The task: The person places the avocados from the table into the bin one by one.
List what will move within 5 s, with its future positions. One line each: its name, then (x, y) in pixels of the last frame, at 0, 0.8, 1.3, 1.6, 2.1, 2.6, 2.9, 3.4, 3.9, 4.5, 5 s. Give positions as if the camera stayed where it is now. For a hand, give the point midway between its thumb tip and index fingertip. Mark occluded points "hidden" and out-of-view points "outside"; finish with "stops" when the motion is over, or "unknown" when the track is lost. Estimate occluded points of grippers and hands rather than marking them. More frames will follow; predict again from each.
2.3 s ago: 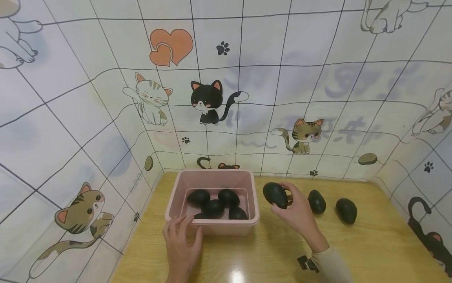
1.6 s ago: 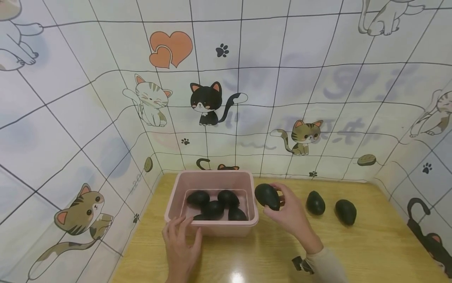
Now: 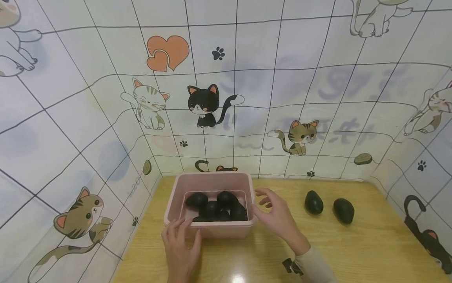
right hand: (256, 199) (264, 200) (269, 200) (272, 200) (277, 203) (281, 204) (283, 205) (288, 206) (290, 207) (298, 207) (305, 207)

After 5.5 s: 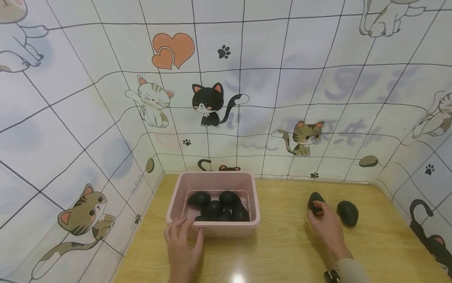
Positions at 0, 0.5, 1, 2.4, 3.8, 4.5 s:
dark green avocado: (316, 204) (317, 204) (318, 205) (316, 205) (295, 205) (285, 197)
right hand: (314, 207) (323, 205) (323, 204) (321, 206) (303, 204) (295, 199)

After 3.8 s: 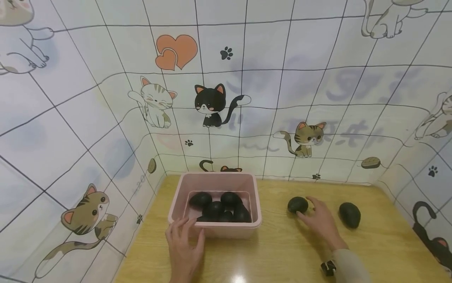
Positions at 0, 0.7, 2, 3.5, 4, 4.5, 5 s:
dark green avocado: (297, 206) (287, 198) (290, 199) (281, 194) (276, 194) (274, 194) (268, 197)
right hand: (305, 205) (297, 200) (293, 199) (282, 194) (278, 194) (275, 194) (269, 198)

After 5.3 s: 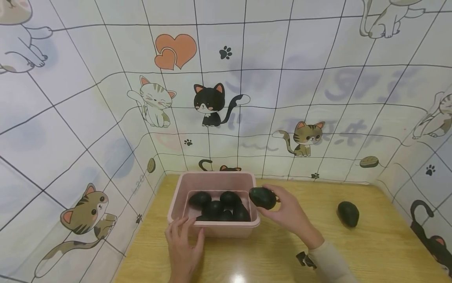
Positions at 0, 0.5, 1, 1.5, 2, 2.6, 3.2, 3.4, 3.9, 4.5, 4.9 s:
dark green avocado: (263, 198) (254, 200) (250, 203) (240, 210) stops
right hand: (264, 198) (254, 201) (250, 202) (252, 201) (257, 201) (263, 201) (271, 200) (273, 201) (277, 203) (281, 206) (284, 209)

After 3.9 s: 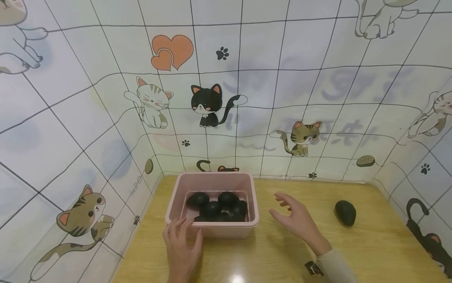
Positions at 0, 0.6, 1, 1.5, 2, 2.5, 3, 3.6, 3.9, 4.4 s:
right hand: (275, 203) (279, 206) (282, 209) (287, 211) (296, 214) (303, 217) (308, 216) (323, 212) (332, 209) (346, 210)

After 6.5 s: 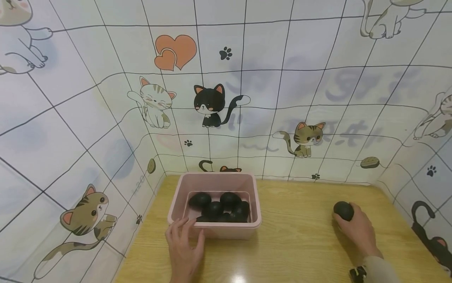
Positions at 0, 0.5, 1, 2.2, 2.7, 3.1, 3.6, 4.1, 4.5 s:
dark green avocado: (344, 211) (341, 210) (335, 210) (322, 211) (316, 211) (308, 212) (302, 213) (292, 211) (288, 209)
right hand: (348, 207) (344, 206) (337, 207) (323, 208) (316, 209) (309, 209) (302, 209) (292, 207) (288, 205)

